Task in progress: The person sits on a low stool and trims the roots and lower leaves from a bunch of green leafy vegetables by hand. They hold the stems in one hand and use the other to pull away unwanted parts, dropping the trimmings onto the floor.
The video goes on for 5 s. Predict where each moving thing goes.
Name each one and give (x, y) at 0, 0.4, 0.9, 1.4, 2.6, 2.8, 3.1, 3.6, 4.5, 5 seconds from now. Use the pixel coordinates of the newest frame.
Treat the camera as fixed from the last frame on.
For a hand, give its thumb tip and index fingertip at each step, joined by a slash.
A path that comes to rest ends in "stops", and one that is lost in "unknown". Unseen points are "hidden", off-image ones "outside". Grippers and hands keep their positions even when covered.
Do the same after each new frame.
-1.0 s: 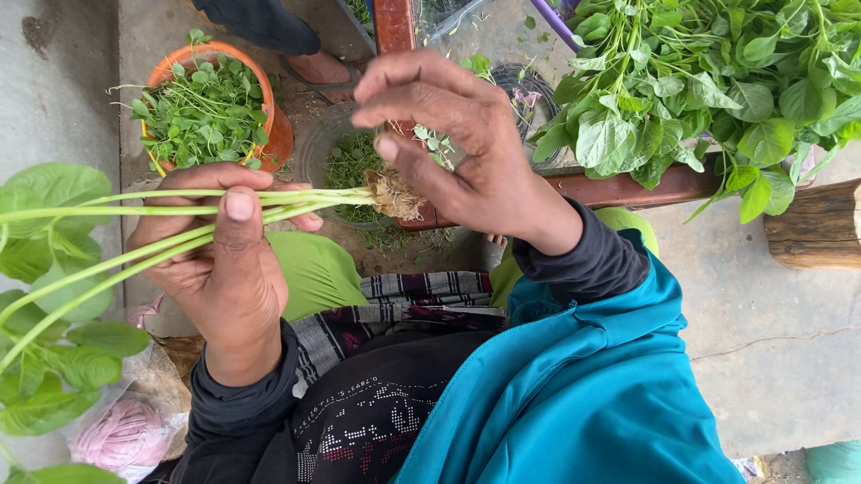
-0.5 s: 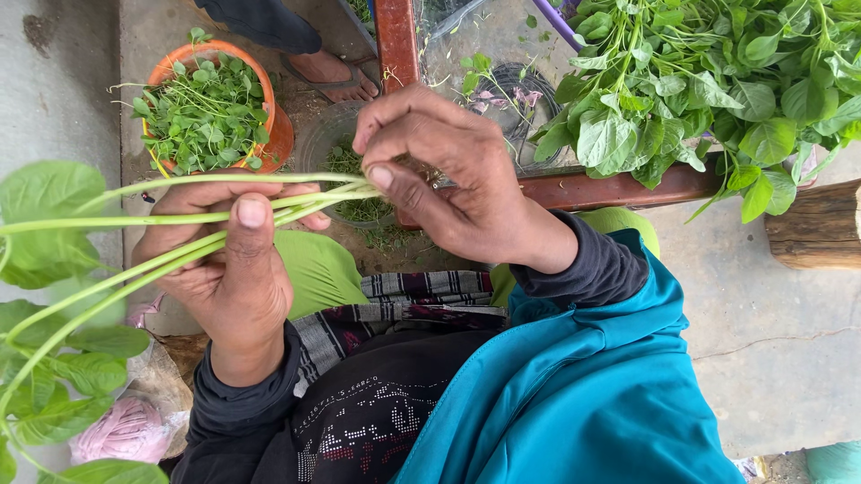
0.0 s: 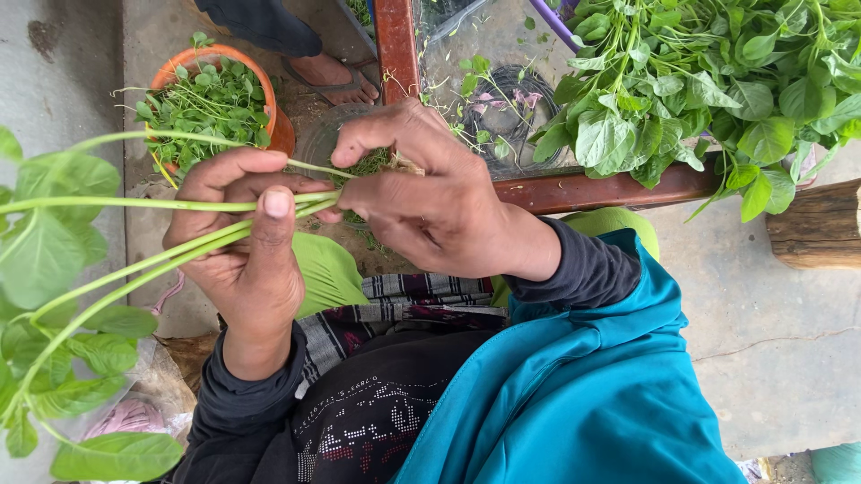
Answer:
bunch of leafy greens with long stems and roots: (148, 229) (163, 221) (160, 178) (189, 141) (162, 144) (146, 141) (143, 140) (139, 137) (136, 140) (94, 116)
left hand: (279, 193)/(272, 173) (303, 154)/(299, 140) (290, 131)/(282, 119) (278, 107)/(279, 97) (232, 112)/(239, 110) (212, 111)/(222, 109) (203, 111)/(213, 110) (196, 112)/(207, 110) (203, 111)/(211, 104) (173, 106)/(191, 102)
right hand: (364, 201)/(339, 186) (358, 148)/(348, 129) (344, 142)/(340, 126) (333, 155)/(343, 156) (307, 160)/(318, 148) (304, 149)/(304, 142) (304, 148)/(308, 143) (300, 145)/(311, 145) (300, 146)/(316, 139) (383, 123)/(367, 103)

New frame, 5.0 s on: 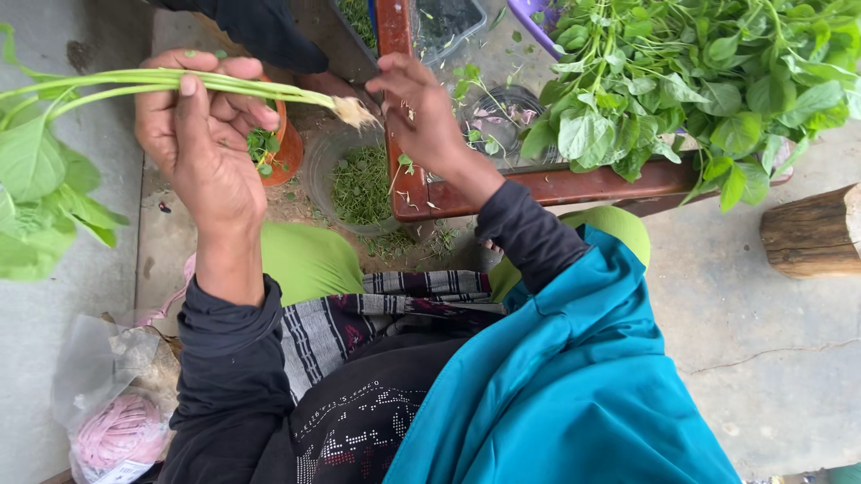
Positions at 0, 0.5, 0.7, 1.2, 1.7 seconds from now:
bunch of leafy greens with long stems and roots: (108, 85) (212, 125) (217, 148) (340, 195) (333, 293)
left hand: (188, 79)/(206, 76) (392, 140)/(374, 110) (417, 160)/(409, 143) (489, 218)/(474, 143) (477, 236)/(480, 203)
right hand: (387, 112)/(373, 91) (426, 148)/(420, 122) (443, 162)/(438, 132) (544, 182)/(543, 166) (481, 211)/(481, 171)

